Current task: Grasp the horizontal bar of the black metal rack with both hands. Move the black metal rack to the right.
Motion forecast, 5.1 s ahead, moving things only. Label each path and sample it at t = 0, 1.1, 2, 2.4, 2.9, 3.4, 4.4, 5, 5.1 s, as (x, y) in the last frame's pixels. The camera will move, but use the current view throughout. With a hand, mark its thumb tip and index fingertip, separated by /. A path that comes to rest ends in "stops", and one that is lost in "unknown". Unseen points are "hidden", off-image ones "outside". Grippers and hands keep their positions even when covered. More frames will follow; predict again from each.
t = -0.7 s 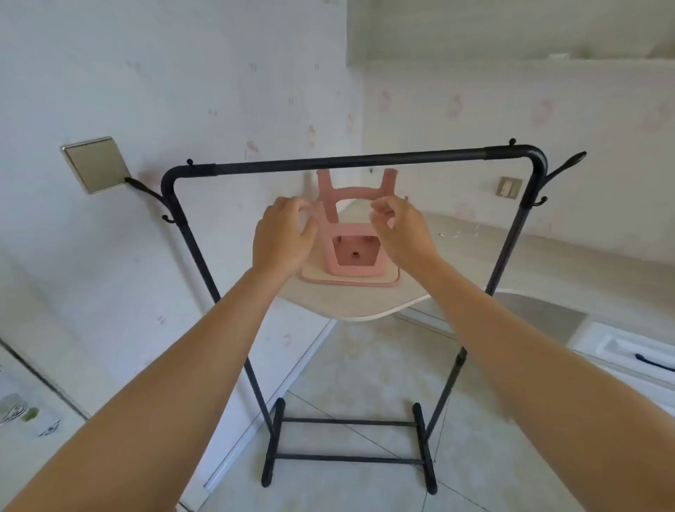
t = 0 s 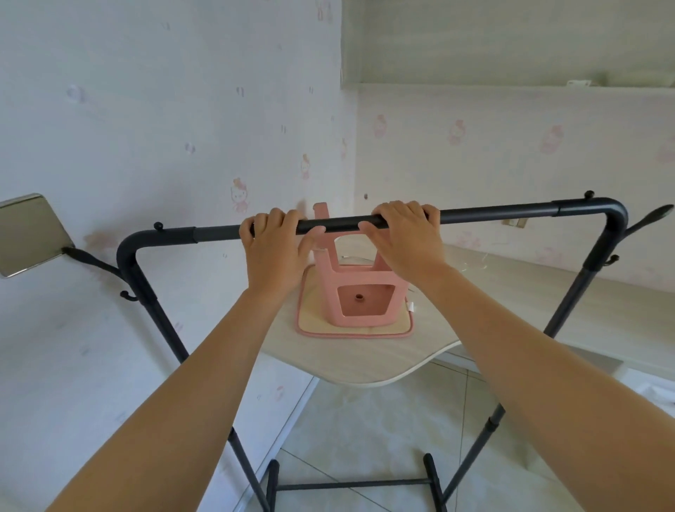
black metal clothes rack: (371, 222) (436, 231) (511, 255) (595, 279) outside outside hidden hidden hidden
left hand: (319, 225)/(299, 225) (388, 235)/(361, 232) (436, 247)/(419, 247) (464, 261)/(464, 269) (588, 295)/(603, 302) outside unknown
right hand: (365, 220)/(376, 222) (432, 233)/(448, 229) (496, 258)/(541, 267) (628, 286)/(646, 304) outside outside unknown

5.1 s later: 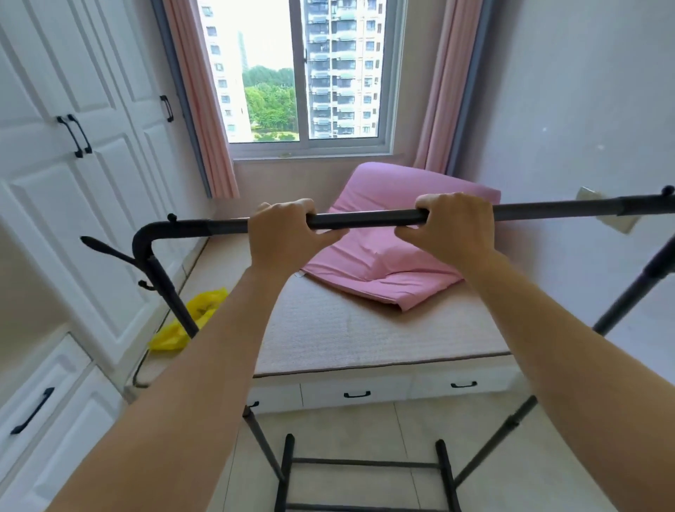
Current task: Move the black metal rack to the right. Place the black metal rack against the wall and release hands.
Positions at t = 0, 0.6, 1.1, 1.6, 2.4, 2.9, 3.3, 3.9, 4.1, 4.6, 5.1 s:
black metal clothes rack: (401, 217) (537, 212) (651, 210) outside outside outside outside outside outside outside outside
left hand: (350, 226)/(306, 233) (469, 213)/(439, 213) (565, 203)/(536, 203) (638, 206)/(602, 206) outside/(651, 184) outside outside outside outside outside outside
right hand: (397, 226)/(426, 228) (545, 217)/(568, 226) (670, 216)/outside outside outside outside outside outside outside outside outside

